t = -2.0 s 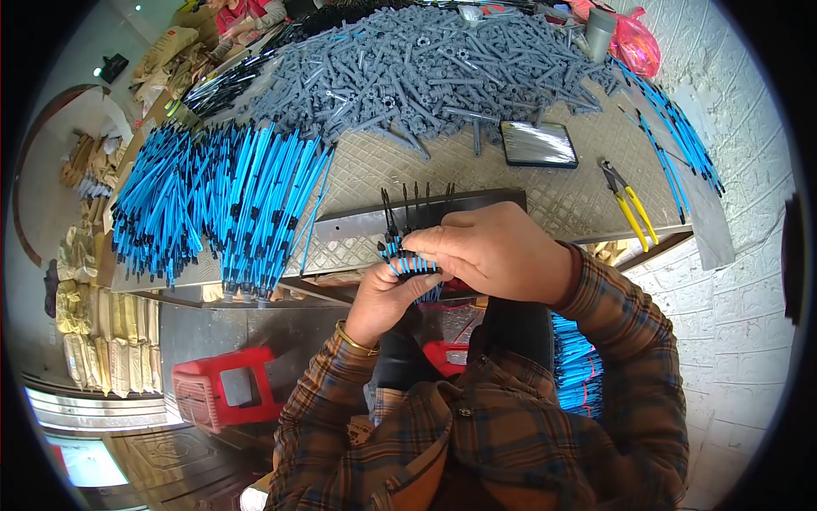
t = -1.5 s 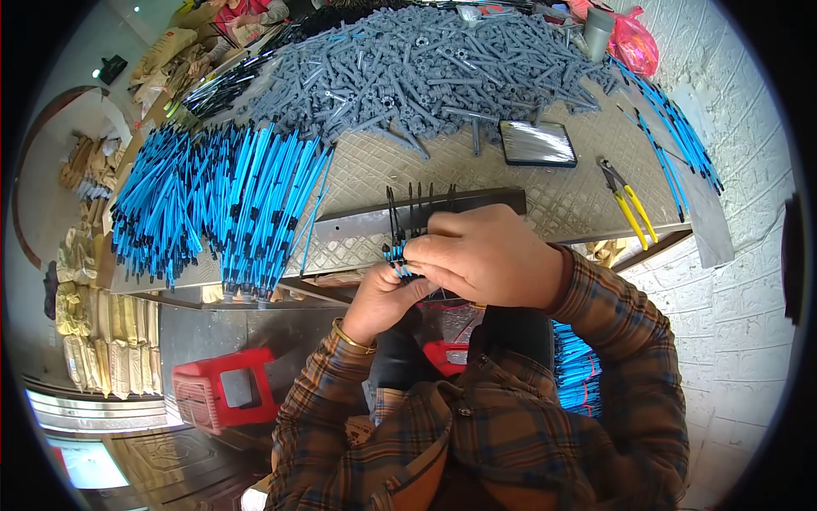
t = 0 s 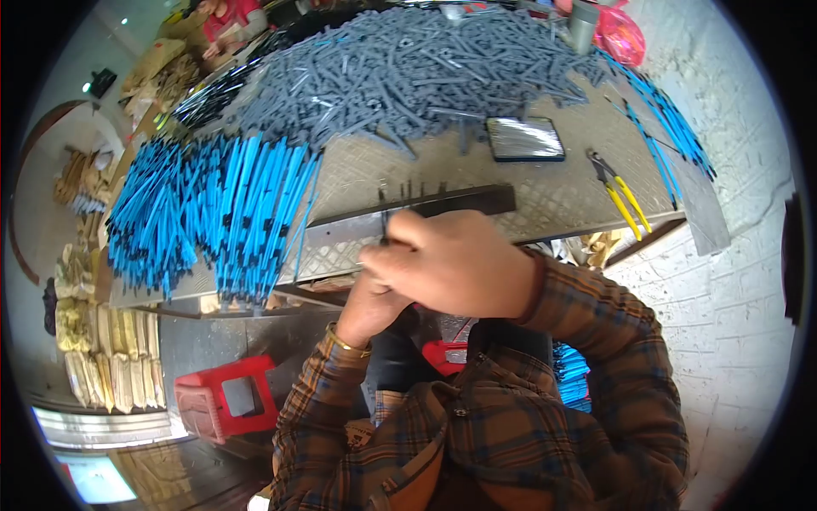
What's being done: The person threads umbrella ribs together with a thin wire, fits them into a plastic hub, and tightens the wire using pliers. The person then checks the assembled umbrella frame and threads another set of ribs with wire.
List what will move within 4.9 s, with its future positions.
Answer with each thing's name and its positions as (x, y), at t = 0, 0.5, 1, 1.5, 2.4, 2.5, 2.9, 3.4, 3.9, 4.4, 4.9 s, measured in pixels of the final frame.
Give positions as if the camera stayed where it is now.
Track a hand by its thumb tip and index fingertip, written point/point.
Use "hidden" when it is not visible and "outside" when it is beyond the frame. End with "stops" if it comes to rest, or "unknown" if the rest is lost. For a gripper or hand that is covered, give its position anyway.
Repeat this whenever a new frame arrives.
bundle of blue and black umbrella ribs: (387, 230) (323, 244) (391, 256) (398, 252) (400, 255) (399, 255) (397, 254) (400, 256) (396, 258) stops
thin metal wire: hidden hidden (378, 259) (385, 248) (393, 267) (392, 267) (390, 266) (397, 273) (397, 279) stops
thin metal wire: hidden hidden hidden hidden (420, 238) (419, 239) (416, 241) (415, 245) (407, 247) (400, 252) (399, 253)
left hand: (420, 280)/(424, 260) (378, 272)/(375, 252) (405, 282)/(411, 271) (417, 276)/(426, 265) (418, 283)/(427, 270) (419, 284)/(428, 270) (417, 283)/(426, 270) (420, 289)/(431, 275) (420, 292)/(430, 279) stops
right hand: (404, 278)/(391, 261) (358, 272)/(364, 250) (511, 134)/(513, 130) (510, 129)/(516, 126) (449, 244)/(443, 238) (448, 243)/(443, 238) (452, 246)/(440, 238) (449, 253)/(441, 243) (434, 258)/(412, 238) (426, 262)/(404, 247) (433, 266)/(411, 243)

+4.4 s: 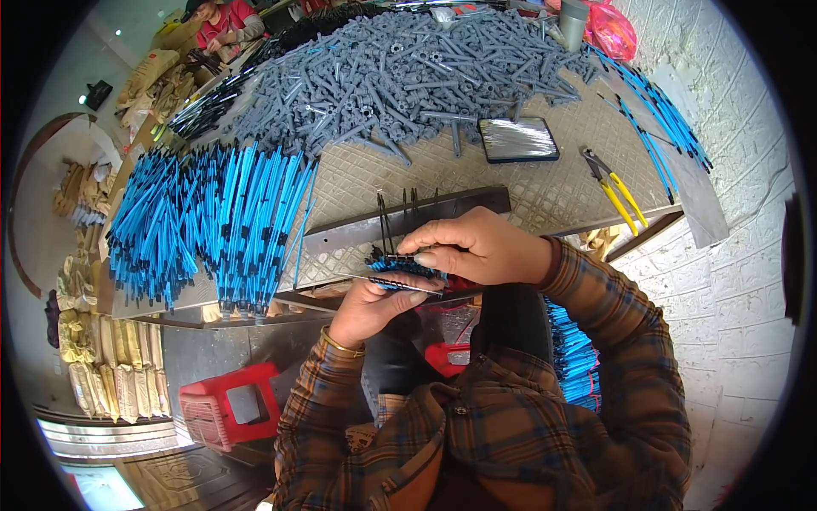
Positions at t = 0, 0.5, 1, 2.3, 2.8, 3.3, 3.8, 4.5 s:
bundle of blue and black umbrella ribs: (400, 264) (395, 264) (394, 264) (387, 273) (395, 269) (389, 269) (385, 272) (411, 269)
thin metal wire: (398, 285) (397, 286) (394, 280) (396, 290) (379, 272) (392, 277) (387, 285) (404, 263)
thin metal wire: (402, 254) (401, 255) (391, 249) (375, 261) (379, 247) (378, 251) (376, 257) (371, 251)
right hand: (428, 264)/(406, 249) (435, 267)/(412, 245) (426, 264)/(397, 244) (405, 275)/(378, 254) (411, 252)/(384, 240) (406, 260)/(378, 249) (396, 263)/(381, 251) (391, 247)/(381, 241)

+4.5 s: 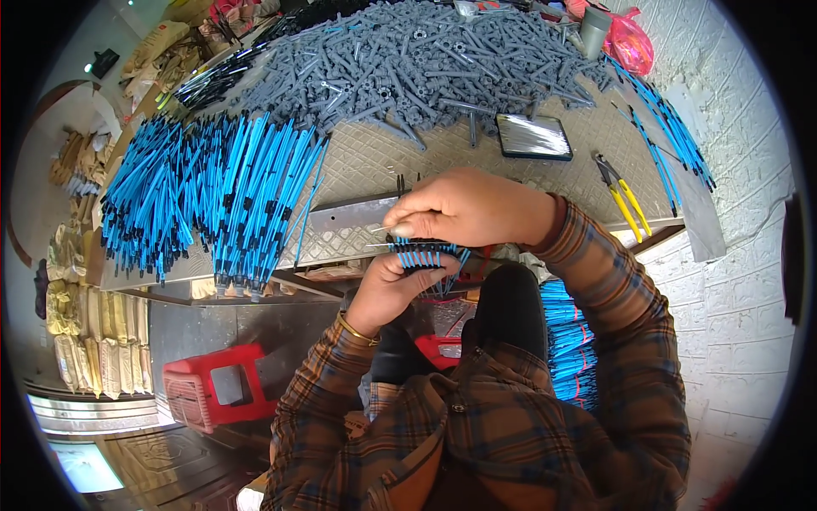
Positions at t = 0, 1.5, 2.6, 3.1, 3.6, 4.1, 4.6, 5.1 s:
bundle of blue and black umbrella ribs: (424, 253) (412, 242) (411, 239) (410, 240) (403, 244) (394, 242) stops
thin metal wire: (415, 247) (399, 253) (399, 254) (399, 255) (394, 259) (396, 250) stops
thin metal wire: (387, 230) (395, 222) (397, 222) (397, 222) (389, 224) (379, 217) stops
thin metal wire: hidden (474, 181) (463, 178) (445, 174) (418, 177) (396, 171) (394, 177) (390, 181)
left hand: (440, 275)/(452, 265) (428, 273)/(436, 256) (430, 274)/(438, 256) (428, 274)/(440, 258) (423, 277)/(432, 262) (416, 272)/(427, 260) (414, 272)/(427, 258) (408, 272)/(423, 261)
right hand: (409, 228)/(396, 221) (491, 184)/(489, 180) (479, 181)/(477, 176) (459, 179)/(457, 174) (434, 180)/(431, 176) (416, 182)/(409, 176) (402, 181)/(394, 175) (395, 184)/(388, 178)

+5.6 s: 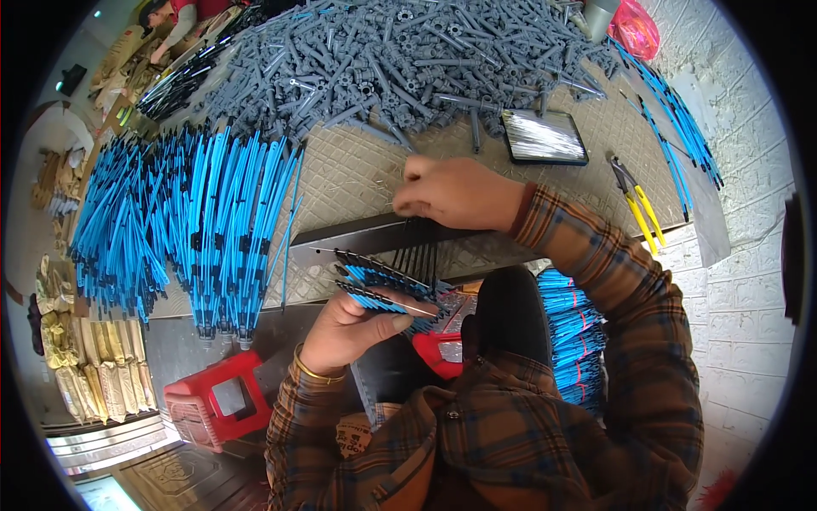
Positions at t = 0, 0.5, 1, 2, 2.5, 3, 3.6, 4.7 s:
bundle of blue and black umbrella ribs: (396, 278) (413, 291) (424, 410) (432, 372) (412, 340) (410, 339) (438, 347) (423, 345)
thin metal wire: (387, 300) (418, 301) (412, 443) (420, 341) (397, 287) (395, 299) (425, 308) (409, 294)
thin metal wire: (371, 261) (409, 271) (400, 423) hidden hidden hidden hidden hidden
gray plastic hub: hidden hidden hidden hidden hidden hidden (489, 116) (363, 304)
left hand: (409, 324)/(423, 311) (428, 339)/(439, 329) (430, 466)/(437, 448) (434, 363)/(439, 356) (362, 346)/(349, 320) (359, 329)/(359, 323) (496, 119)/(484, 120) (346, 288)/(353, 277)
right hand: (416, 222)/(405, 200) (458, 251)/(417, 233) (457, 384)/(436, 375) (414, 386)/(412, 365) (401, 357)/(398, 352) (400, 360)/(399, 354) (423, 355)/(417, 358) (410, 361)/(407, 355)

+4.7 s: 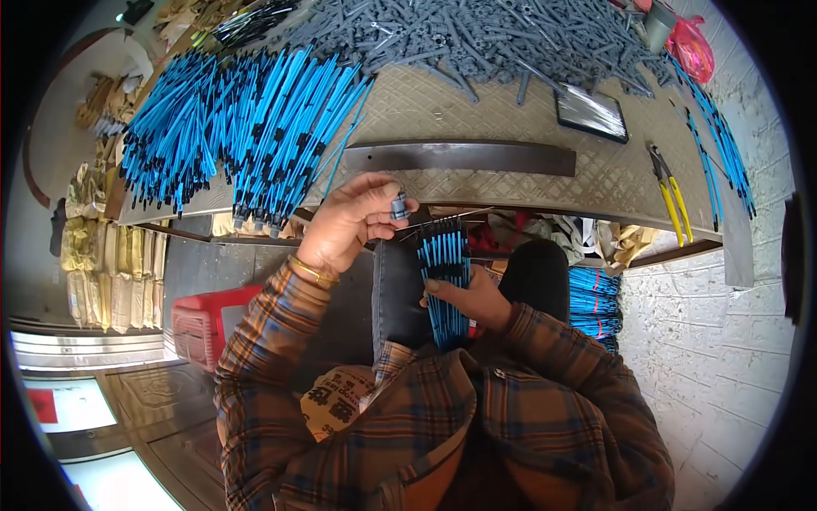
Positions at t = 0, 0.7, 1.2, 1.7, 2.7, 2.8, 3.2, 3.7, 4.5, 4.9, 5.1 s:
bundle of blue and black umbrella ribs: (446, 275) (433, 274) (432, 275) (429, 278) (430, 278) (430, 279) (427, 278) (429, 283) stops
thin metal wire: (443, 221) (423, 220) (422, 222) (418, 229) (417, 231) (417, 233) (416, 228) (424, 239) (420, 230) (424, 220) (423, 221)
gray plastic hub: (400, 207) (386, 228) (385, 220) (384, 226) (391, 229) (392, 230) (391, 224) (394, 241) (390, 230) (396, 223) (399, 231)
left hand: (388, 186)/(396, 182) (389, 212)/(385, 205) (392, 244)/(399, 210) (386, 246)/(396, 213) (399, 253)/(399, 214) (398, 253)/(398, 213) (396, 248)/(399, 209) (395, 267)/(402, 231) (402, 248)/(399, 220) (402, 246)/(404, 213) (400, 254)/(409, 220)
right hand: (429, 287)/(427, 283) (417, 288)/(418, 282) (414, 290)/(416, 286) (418, 284)/(415, 284) (420, 286)/(411, 287) (420, 285)/(412, 289) (425, 276)/(410, 286) (425, 286)/(415, 297) (416, 283)/(414, 293) (435, 268)/(428, 235) (435, 272)/(414, 264)

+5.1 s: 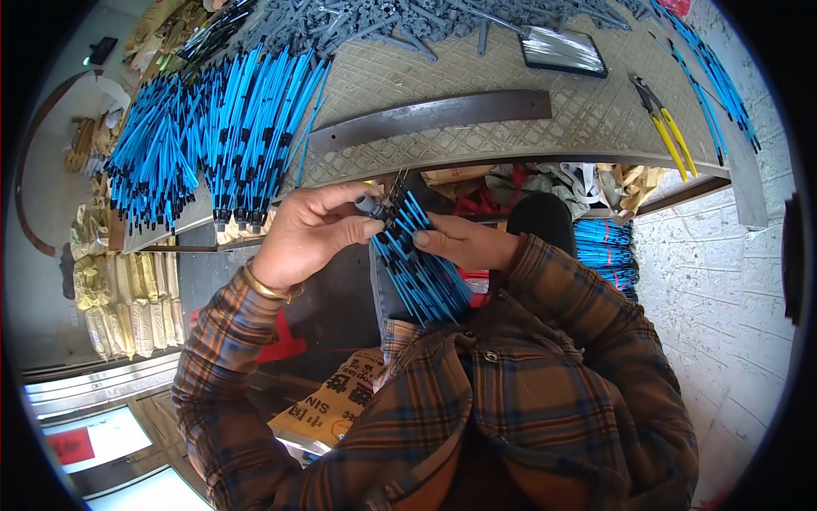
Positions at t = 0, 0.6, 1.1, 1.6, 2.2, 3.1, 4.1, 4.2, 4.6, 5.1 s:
bundle of blue and black umbrella ribs: (415, 254) (422, 245) (448, 252) (442, 254) (449, 258) (451, 256) (444, 257) (444, 257) (446, 257) (440, 249)
thin metal wire: (394, 190) (415, 183) (433, 198) (427, 201) (421, 204) (426, 200) (421, 205) (424, 204) (427, 201) (424, 197)
gray plastic hub: (368, 204) (378, 190) (408, 202) (400, 209) (402, 214) (404, 206) (400, 217) (403, 216) (404, 212) (397, 203)
left hand: (372, 228)/(378, 191) (392, 214)/(399, 186) (417, 230)/(434, 196) (413, 228)/(422, 204) (415, 231)/(418, 200) (401, 210)/(430, 206) (420, 221)/(426, 212) (425, 222)/(427, 213) (429, 214)/(430, 210) (414, 202)/(427, 200)
right hand: (416, 241)/(397, 237) (423, 246)/(432, 226) (451, 249)/(436, 248) (438, 255)/(452, 249) (447, 246)/(446, 253) (443, 250)/(443, 253) (437, 257)/(445, 258) (439, 256)/(449, 255) (440, 256)/(450, 251) (443, 244)/(449, 225)

